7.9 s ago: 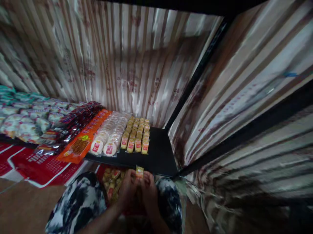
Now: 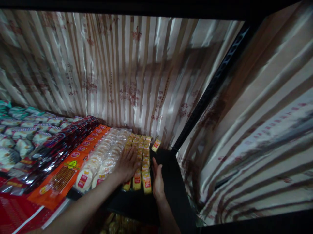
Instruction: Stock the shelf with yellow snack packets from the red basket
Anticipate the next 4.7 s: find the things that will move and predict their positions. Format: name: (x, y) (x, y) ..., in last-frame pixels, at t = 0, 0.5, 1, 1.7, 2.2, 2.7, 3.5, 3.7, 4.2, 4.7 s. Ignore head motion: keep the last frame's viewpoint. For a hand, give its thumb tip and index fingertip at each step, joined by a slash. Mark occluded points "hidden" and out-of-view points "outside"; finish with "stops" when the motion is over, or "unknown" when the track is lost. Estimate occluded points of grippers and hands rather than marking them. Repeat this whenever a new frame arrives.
left hand: (140, 163)/(139, 152) (137, 162)/(134, 151) (141, 165)/(140, 155) (143, 161)/(142, 152) (130, 189)/(133, 173) (128, 202)/(131, 185) (135, 201)/(139, 187) (136, 200)/(140, 189) (136, 202)/(139, 188) (135, 204)/(138, 189)
right hand: (161, 165)/(153, 157) (153, 164)/(150, 157) unknown

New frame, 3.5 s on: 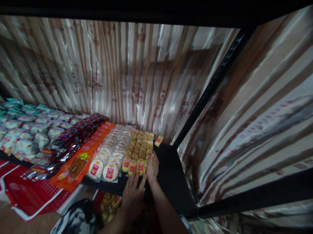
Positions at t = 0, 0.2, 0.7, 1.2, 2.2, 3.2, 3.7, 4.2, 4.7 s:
yellow snack packet: hidden hidden hidden hidden hidden hidden hidden (126, 222) outside
left hand: (142, 186)/(145, 175) (142, 186)/(146, 176) (142, 187)/(145, 176) (142, 188)/(144, 177) (124, 207)/(129, 204) unknown
right hand: (153, 155)/(152, 151) (153, 154)/(153, 150) (149, 169)/(151, 162) (148, 167)/(151, 159) (144, 199)/(141, 196) unknown

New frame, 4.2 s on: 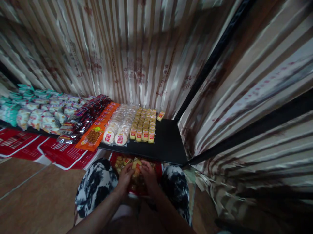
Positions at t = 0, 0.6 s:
left hand: (134, 168)/(135, 164) (140, 168)/(141, 167)
right hand: (140, 166)/(140, 162) (143, 174)/(140, 160)

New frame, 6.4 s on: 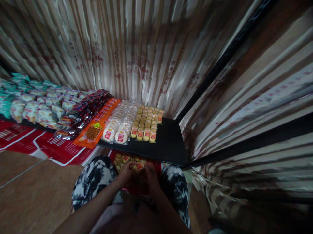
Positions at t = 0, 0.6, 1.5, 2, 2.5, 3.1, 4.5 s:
yellow snack packet: (138, 166) (150, 164) (167, 127) (163, 120) (161, 122) stops
left hand: (137, 170)/(137, 165) (148, 166)/(148, 162) (170, 136)/(167, 130) (172, 127)/(169, 124) (169, 131)/(171, 126) (169, 138)/(171, 132) (145, 161)/(145, 160)

